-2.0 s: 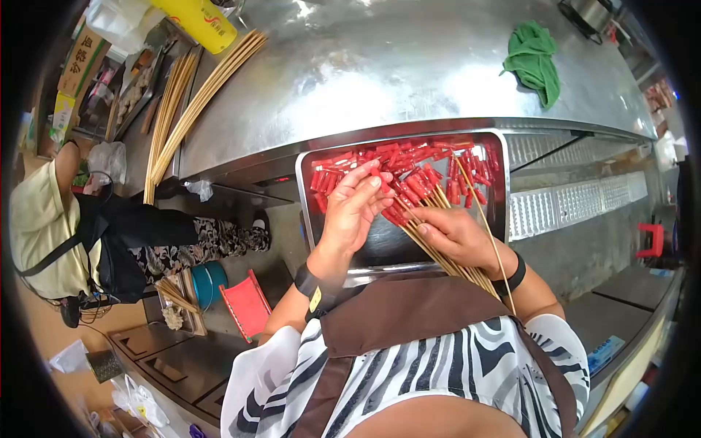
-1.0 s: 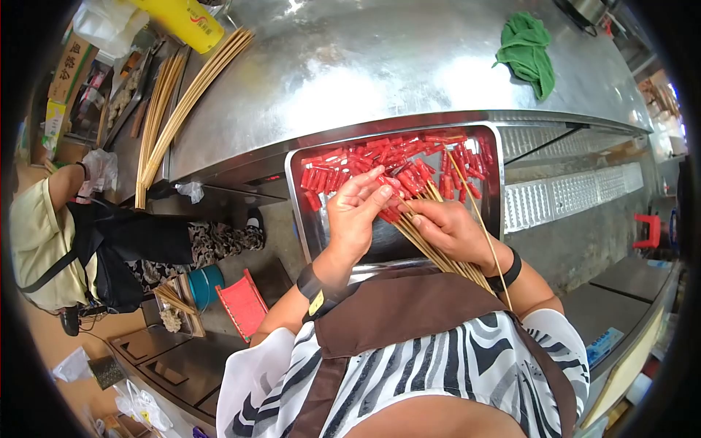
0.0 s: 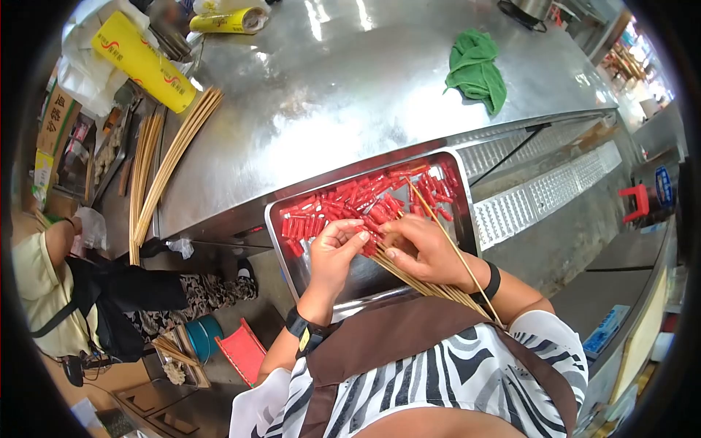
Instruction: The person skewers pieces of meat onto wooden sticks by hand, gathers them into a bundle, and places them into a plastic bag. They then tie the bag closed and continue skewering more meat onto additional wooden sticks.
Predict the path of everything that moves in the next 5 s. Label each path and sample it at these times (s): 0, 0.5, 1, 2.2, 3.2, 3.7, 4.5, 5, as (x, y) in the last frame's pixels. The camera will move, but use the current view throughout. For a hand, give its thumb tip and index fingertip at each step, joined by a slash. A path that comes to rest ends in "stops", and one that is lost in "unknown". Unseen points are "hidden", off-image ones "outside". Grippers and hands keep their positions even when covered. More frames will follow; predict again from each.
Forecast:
single wooden skewer: (459, 252) (450, 252) (409, 274) (407, 265) (407, 263) (406, 251) (403, 245) (394, 247)
red meat piece: hidden hidden (348, 264) (342, 220) (347, 222) (362, 224) (362, 220) (367, 223)
left hand: (365, 234)/(362, 223) (395, 196)/(400, 191) (348, 250)/(350, 248) (333, 221)/(332, 204) (339, 223)/(334, 204) (355, 232)/(352, 210) (351, 222)/(355, 205) (357, 225)/(363, 209)
right hand: (392, 251)/(387, 235) (385, 279)/(376, 273) (388, 265)/(380, 261) (389, 261)/(380, 251) (391, 259)/(380, 249) (390, 257)/(387, 255) (388, 252)/(382, 248) (386, 257)/(379, 254)

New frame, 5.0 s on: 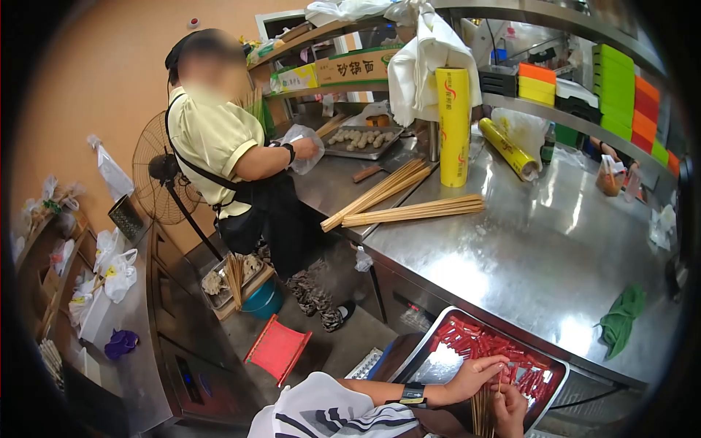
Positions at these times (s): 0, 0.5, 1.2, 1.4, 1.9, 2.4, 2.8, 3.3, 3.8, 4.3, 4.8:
single wooden skewer: (499, 394) (499, 397) (488, 424) (491, 426) (494, 420) (496, 417) (496, 414) (493, 408) (490, 400) stops
red meat piece: (504, 369) (506, 370) (492, 381) (490, 381) (487, 378) (488, 378) (488, 379) hidden hidden hidden hidden
left hand: (500, 366)/(508, 360) (499, 366)/(507, 362) (495, 371)/(499, 367) (493, 373)/(497, 369) (488, 366)/(488, 366) stops

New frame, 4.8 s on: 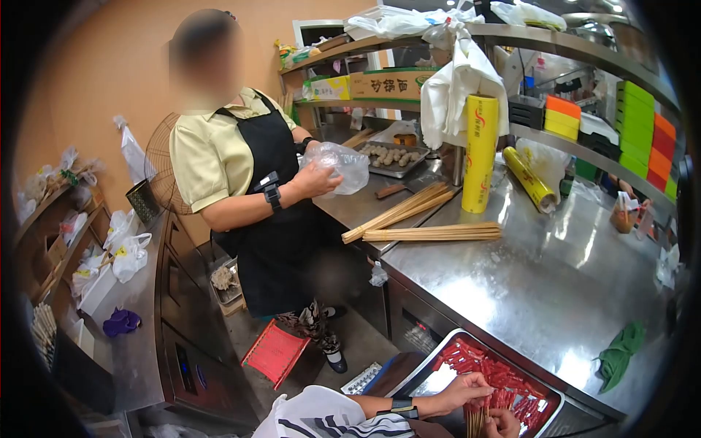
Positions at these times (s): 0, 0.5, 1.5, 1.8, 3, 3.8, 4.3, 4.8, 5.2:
bundle of meat skewers: (476, 420) (476, 420) (476, 420) (476, 420) (476, 420) (476, 420) outside (469, 420) (454, 431)
single wooden skewer: (487, 418) (488, 418) outside outside hidden hidden hidden hidden hidden
left hand: (489, 388)/(486, 390) (490, 389)/(488, 391) (494, 393)/(492, 392) (494, 392)/(491, 391) (499, 396)/(498, 393) (490, 393)/(490, 391) (482, 369)/(485, 370) (474, 305)/(477, 302) (464, 230)/(465, 224)
right hand: (491, 418)/(489, 412) (491, 419)/(490, 414) (500, 428)/(497, 422) (493, 421)/(490, 419) (514, 416)/(509, 412) outside/(519, 436) outside outside/(512, 433) outside/(502, 430)

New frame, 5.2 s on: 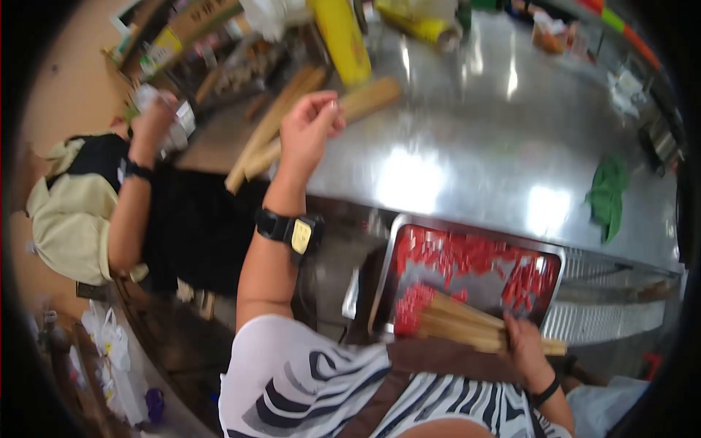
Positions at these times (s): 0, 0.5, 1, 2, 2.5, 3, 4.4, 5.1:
metal tray of red meat pieces: (469, 287) (469, 287) (460, 284) (479, 293) (517, 328) (552, 321) (498, 177) (498, 177)
bundle of meat skewers: (460, 323) (455, 321) (522, 196) stops
left hand: (334, 109)/(334, 100) (319, 271)/(321, 267) (379, 277)/(378, 276) (395, 288)/(391, 287) (448, 300)/(443, 306) (492, 279)/(485, 286) unknown
right hand: (501, 354)/(509, 316) (498, 350)/(502, 321) (544, 339)/(551, 330) (547, 356)/(548, 356) (572, 396)/(572, 397) (604, 393)/(603, 394) unknown

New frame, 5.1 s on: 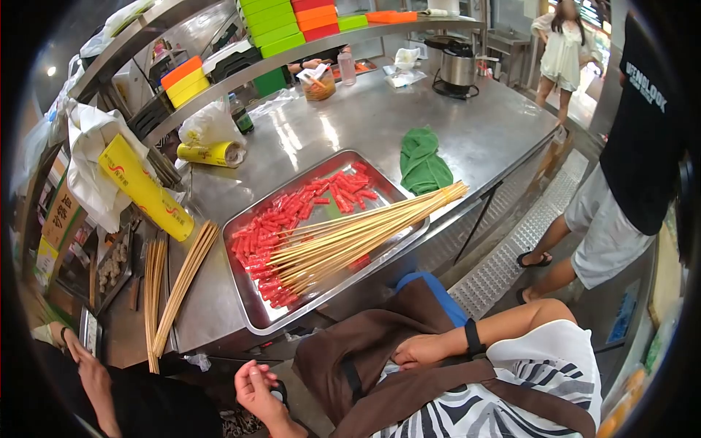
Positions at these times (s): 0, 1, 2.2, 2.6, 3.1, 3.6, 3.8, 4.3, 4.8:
white plastic bag with yellow print: hidden (406, 357) (372, 356) (371, 359) (346, 354) (332, 348) (337, 339) (361, 299) (329, 331)
left hand: (253, 367)/(255, 363) (395, 363)/(394, 351) (340, 351)/(343, 348) (326, 352)/(328, 348) (283, 349)/(284, 335) (288, 340)/(293, 330) (299, 332)/(306, 320) (340, 319)/(340, 313) (298, 327)/(303, 315)
right hand: (404, 370)/(406, 362) (405, 349)/(402, 351) (413, 366)/(396, 356) (413, 364)/(403, 357) (415, 361)/(399, 353) (395, 365)/(386, 349) (366, 357)/(348, 326) (379, 306)/(367, 306) (412, 306)/(401, 286)

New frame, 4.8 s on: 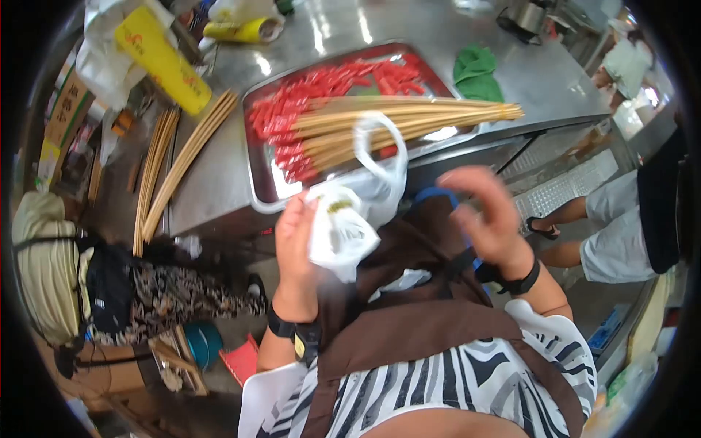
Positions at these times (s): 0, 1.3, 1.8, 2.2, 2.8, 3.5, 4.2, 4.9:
bundle of meat skewers: (378, 126) (378, 126) (378, 126) (378, 126) (378, 126) (380, 127) (424, 59) (460, 132)
white plastic bag with yellow print: (350, 217) (343, 219) (363, 219) (399, 215) (387, 217) (331, 255) (278, 228) (466, 18)
left hand: (315, 205)/(325, 191) (299, 230)/(243, 213) (327, 240)/(328, 238) (361, 230)/(362, 216) (312, 257)/(312, 227) (274, 252)/(278, 239) (147, 189)/(170, 164) outside
right hand: (458, 208)/(453, 180) (397, 244)/(396, 186) (387, 254)/(386, 189) (433, 267)/(423, 206) (485, 220)/(467, 179) (457, 131)/(447, 88) (486, 152)/(478, 121) (524, 235)/(519, 202)

